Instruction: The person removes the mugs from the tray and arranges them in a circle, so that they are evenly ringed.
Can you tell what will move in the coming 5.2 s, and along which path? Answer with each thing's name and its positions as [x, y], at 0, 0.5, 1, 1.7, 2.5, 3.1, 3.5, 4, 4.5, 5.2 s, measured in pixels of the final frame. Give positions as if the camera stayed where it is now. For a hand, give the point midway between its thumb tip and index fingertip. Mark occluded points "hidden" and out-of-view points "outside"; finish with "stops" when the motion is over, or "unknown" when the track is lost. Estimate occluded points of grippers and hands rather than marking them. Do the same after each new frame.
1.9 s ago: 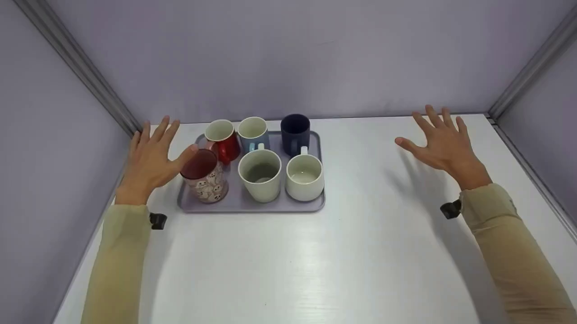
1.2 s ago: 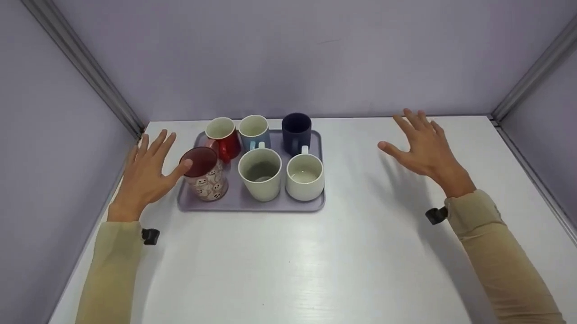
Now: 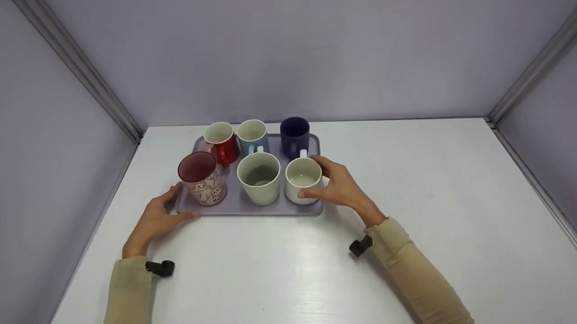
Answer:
small white mug: [304, 180] [304, 180] [304, 180] [315, 166] [371, 121] [380, 128] [381, 131] [381, 133] stops
right hand: [304, 174] [302, 177] [301, 177] [315, 163] [369, 119] [380, 123] [382, 126] [383, 128] [382, 130] [351, 121]

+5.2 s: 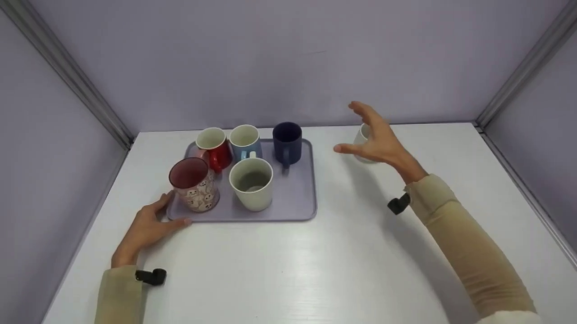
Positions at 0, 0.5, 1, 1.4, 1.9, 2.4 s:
large pale gray mug: [252, 184] [252, 184] [251, 184] [252, 183] [251, 184] [260, 172]
right hand: [343, 126] [282, 163] [257, 180] [252, 183] [252, 183] [260, 173]

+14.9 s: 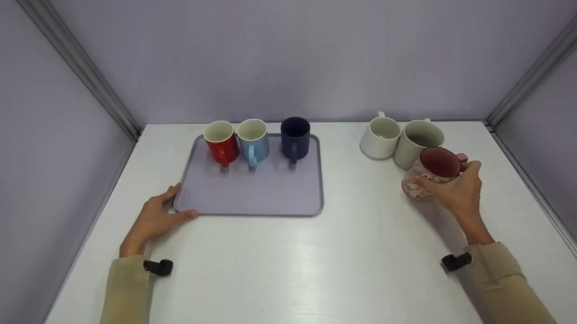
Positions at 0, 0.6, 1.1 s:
right hand: [435, 170] [447, 164] [436, 141]

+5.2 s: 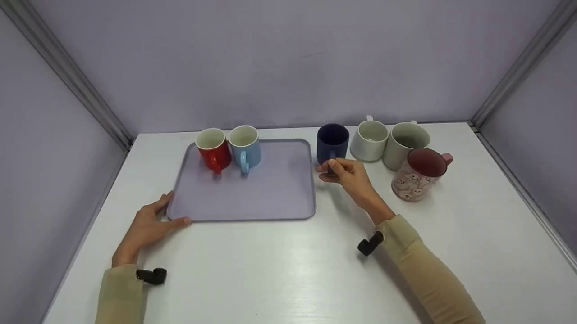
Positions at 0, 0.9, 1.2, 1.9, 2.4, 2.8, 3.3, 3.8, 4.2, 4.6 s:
navy blue mug: [332, 145] [348, 153] [347, 153] [350, 155] stops
right hand: [325, 164] [333, 168] [332, 168] [335, 171] [340, 174] [340, 174] [341, 173] [344, 169] [321, 147] [273, 144]

